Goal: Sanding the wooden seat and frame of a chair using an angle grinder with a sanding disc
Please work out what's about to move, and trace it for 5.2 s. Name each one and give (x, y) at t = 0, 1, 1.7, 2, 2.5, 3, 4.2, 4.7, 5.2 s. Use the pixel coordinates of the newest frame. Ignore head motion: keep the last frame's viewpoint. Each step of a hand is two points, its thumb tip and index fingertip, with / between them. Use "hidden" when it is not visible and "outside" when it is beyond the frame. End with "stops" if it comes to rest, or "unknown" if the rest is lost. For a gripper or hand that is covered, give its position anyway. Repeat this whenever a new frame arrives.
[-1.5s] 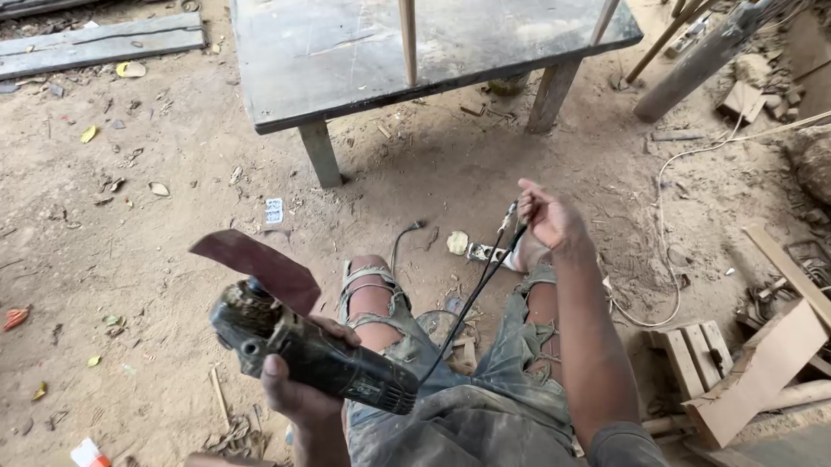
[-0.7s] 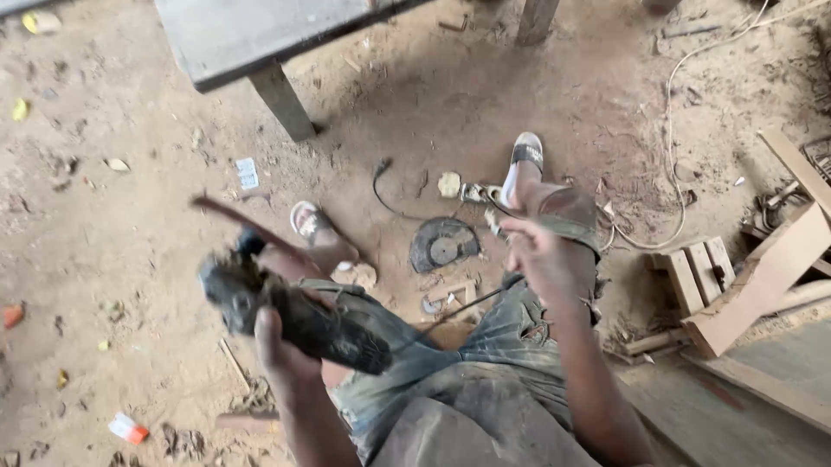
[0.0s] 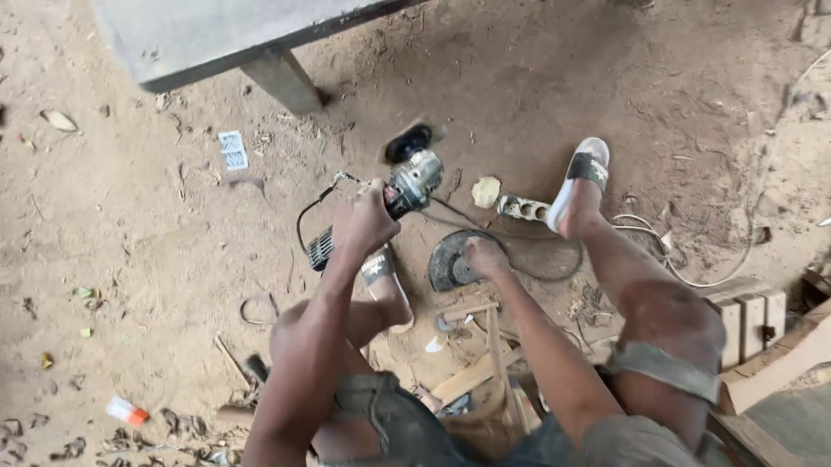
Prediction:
angle grinder with sanding disc: (383, 208) (384, 186) (398, 193) (398, 188) (399, 181) (404, 183) (417, 193) (406, 202) (413, 200)
black power cord with plug: (500, 241) (538, 271) (498, 276) (499, 265) (496, 268) (497, 266) (520, 274) stops
left hand: (397, 225)/(383, 197) (404, 202)/(374, 202) (401, 211)/(390, 181) (409, 205)/(390, 177) (403, 197)/(388, 172) (411, 202)/(399, 169) (428, 219)/(413, 191) (424, 202)/(408, 201) (429, 198)/(405, 203)
right hand: (471, 251)/(472, 249) (491, 259)/(500, 255) (532, 221)/(534, 231) (532, 216)/(536, 225) (533, 220)/(536, 226) (534, 215)/(535, 222) (439, 169)/(433, 178) (425, 182)/(432, 184) (432, 186)/(432, 188)

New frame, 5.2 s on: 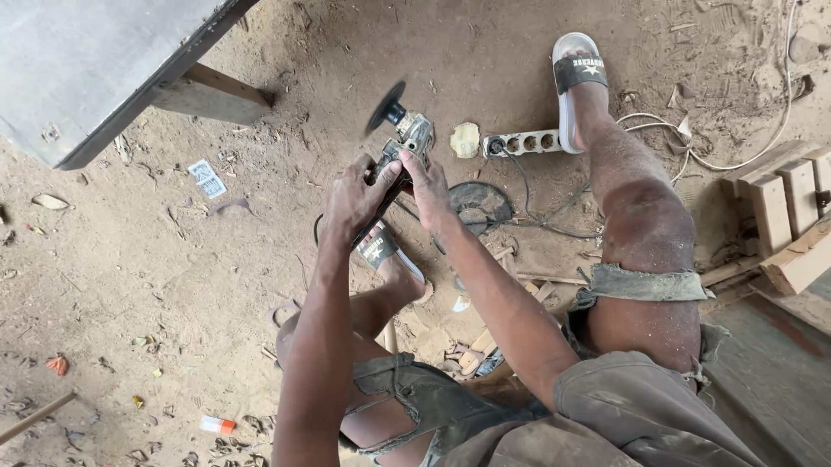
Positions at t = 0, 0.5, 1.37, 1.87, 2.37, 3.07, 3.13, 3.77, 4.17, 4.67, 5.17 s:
angle grinder with sanding disc: (387, 175) (365, 162) (373, 158) (370, 160) (364, 160) (293, 223) (291, 224) (252, 195) (245, 187) (244, 180) (242, 179)
black power cord with plug: (519, 223) (519, 223) (519, 223) (519, 223) (519, 223) (411, 265) (403, 269) (395, 273) (395, 267) (403, 267) (404, 271)
small cutting disc with red stripe: (473, 218) (473, 218) (473, 218) (473, 218) (484, 203) (413, 206) (393, 222) (238, 222) (213, 181) (210, 163) (208, 156)
left hand: (401, 170)/(380, 182) (329, 175)/(356, 167) (338, 157)/(352, 164) (334, 160)/(349, 162) (326, 161)/(342, 159) (248, 232)/(279, 216) (247, 234)/(275, 218) (211, 199)/(241, 185) (207, 190)/(237, 175) (211, 183)/(238, 167) (205, 185)/(239, 167)
right hand: (402, 154)/(405, 155) (386, 134)/(388, 133) (517, 210)/(531, 214) (488, 202)/(511, 185) (482, 209)/(495, 200) (416, 174)/(452, 130) (397, 182)/(440, 135) (270, 155)/(310, 94) (248, 119)/(284, 58) (246, 95)/(286, 40) (254, 87)/(289, 35)

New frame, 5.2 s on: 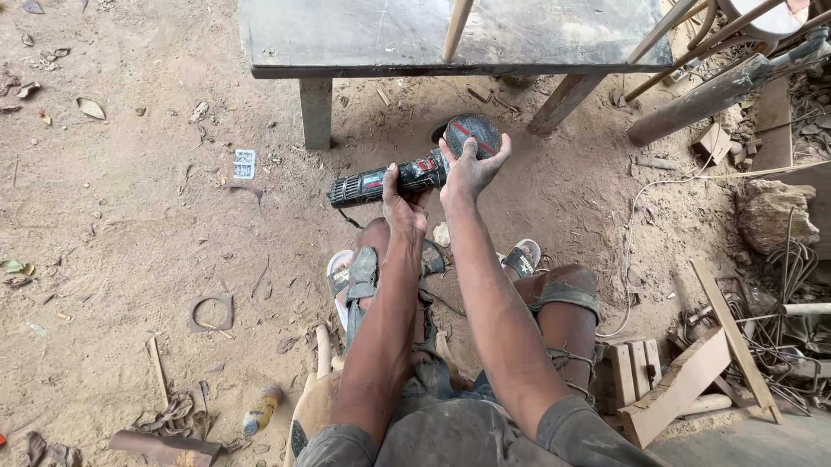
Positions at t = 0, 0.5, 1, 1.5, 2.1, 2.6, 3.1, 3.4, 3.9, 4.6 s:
right hand: (474, 140)/(506, 134) (474, 136)/(504, 129) (474, 132)/(505, 127) (471, 130)/(501, 125) (469, 129)/(499, 123) (467, 132)/(497, 124) (463, 132)/(491, 122) (467, 134)/(490, 121) (489, 131)/(512, 128) (476, 129)/(500, 119)

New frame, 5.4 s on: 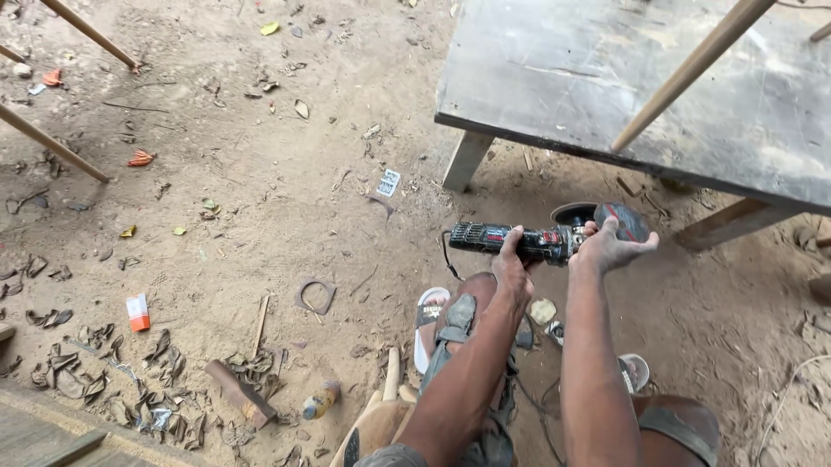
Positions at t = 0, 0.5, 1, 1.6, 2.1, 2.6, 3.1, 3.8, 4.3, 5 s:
angle grinder with sanding disc: (526, 241) (531, 248) (528, 242) (528, 238) (530, 241) (529, 239) (527, 242) (507, 240) (500, 240) (491, 236)
black power cord with plug: (530, 396) (532, 395) (544, 376) (545, 374) (547, 372) (547, 370) (546, 372) (428, 258) (421, 260) (518, 375)
small cutting disc with red stripe: (621, 224) (617, 230) (615, 219) (614, 217) (613, 220) (608, 216) (600, 214) (582, 211) (574, 207) (533, 163)
left hand: (520, 225)/(518, 237) (524, 230)/(522, 239) (528, 223)/(524, 236) (526, 222)/(524, 234) (529, 223)/(525, 236) (529, 221)/(523, 234) (526, 223)/(517, 234) (496, 230)/(501, 232) (489, 228)/(492, 231) (488, 216)/(486, 228)
right hand: (617, 220)/(655, 229) (617, 226)/(654, 234) (616, 216)/(656, 218) (618, 217)/(655, 219) (611, 218)/(648, 217) (609, 216)/(646, 213) (604, 216)/(640, 209) (585, 213)/(613, 209) (577, 206)/(605, 203) (550, 156)/(574, 134)

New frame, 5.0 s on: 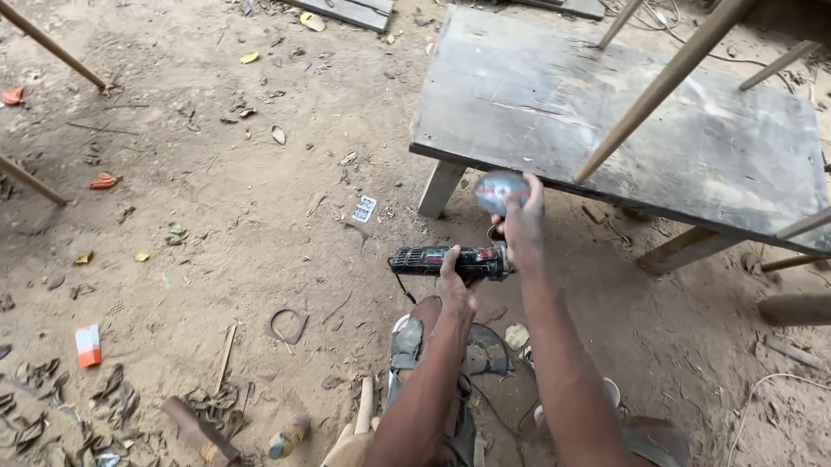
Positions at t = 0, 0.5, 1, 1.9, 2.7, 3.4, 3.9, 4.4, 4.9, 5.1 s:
angle grinder with sanding disc: (461, 262) (472, 265) (546, 322) (609, 397) (549, 367) (514, 362) (510, 355) (543, 331) (704, 93) (711, 75)
black power cord with plug: (487, 402) (493, 410) (537, 453) (561, 462) (543, 454) (528, 447) (530, 441) (561, 458) (680, 292) (695, 276)
small cutting disc with red stripe: (501, 193) (500, 123) stops
left hand: (458, 243)/(457, 254) (459, 258)/(467, 258) (537, 309)/(547, 314) (550, 428)/(549, 419) (544, 405)/(522, 350) (520, 397)/(494, 341) (520, 391)/(490, 334) (554, 374)/(524, 309) (691, 146)/(686, 71) (703, 124)/(695, 53)
right hand: (512, 187)/(534, 168) (536, 362)/(534, 353) (578, 354)/(550, 336) (647, 402)/(638, 388) (535, 393)/(564, 373) (595, 403)/(593, 393) (609, 408)/(607, 399) (651, 383)/(649, 379) (592, 314)/(594, 314) (591, 302)/(591, 303)

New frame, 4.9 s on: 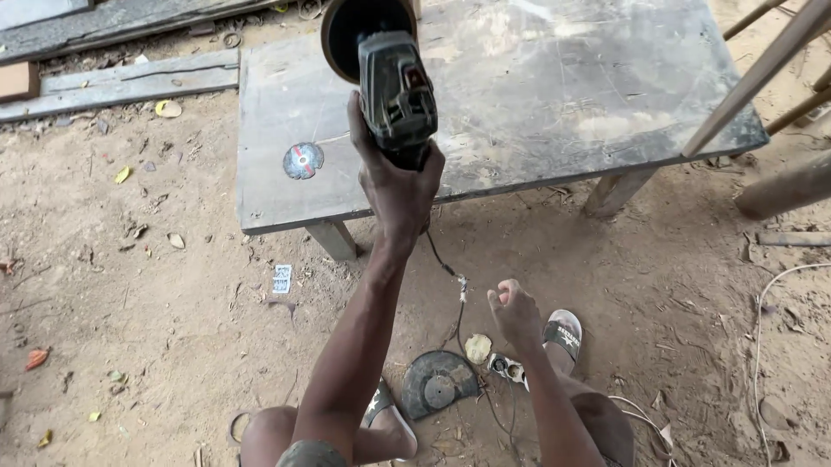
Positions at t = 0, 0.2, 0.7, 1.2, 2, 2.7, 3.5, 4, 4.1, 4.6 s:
angle grinder with sanding disc: (395, 97) (402, 71) (423, 86) (482, 80) (588, 51) (577, 56) (713, 33) (633, 40) (587, 37) (462, 34)
black power cord with plug: (462, 298) (475, 274) (482, 257) (488, 258) (541, 263) (574, 268) (617, 245) (589, 286) (586, 271) (543, 254)
left hand: (429, 143)/(350, 94) (436, 112)/(360, 66) (451, 119)/(376, 75) (498, 124)/(434, 71) (584, 110)/(546, 47) (591, 105)/(549, 48) (698, 74)/(687, 4) (631, 89)/(608, 26) (592, 91)/(567, 38) (499, 79)/(433, 35)
right hand: (493, 295)/(502, 290) (487, 283)/(496, 280) (500, 273)/(507, 274) (505, 270)/(510, 272) (517, 268)/(518, 268) (527, 265)/(527, 266) (536, 259)/(533, 272) (538, 268)/(536, 268) (533, 268)/(533, 270) (524, 274)/(523, 275)

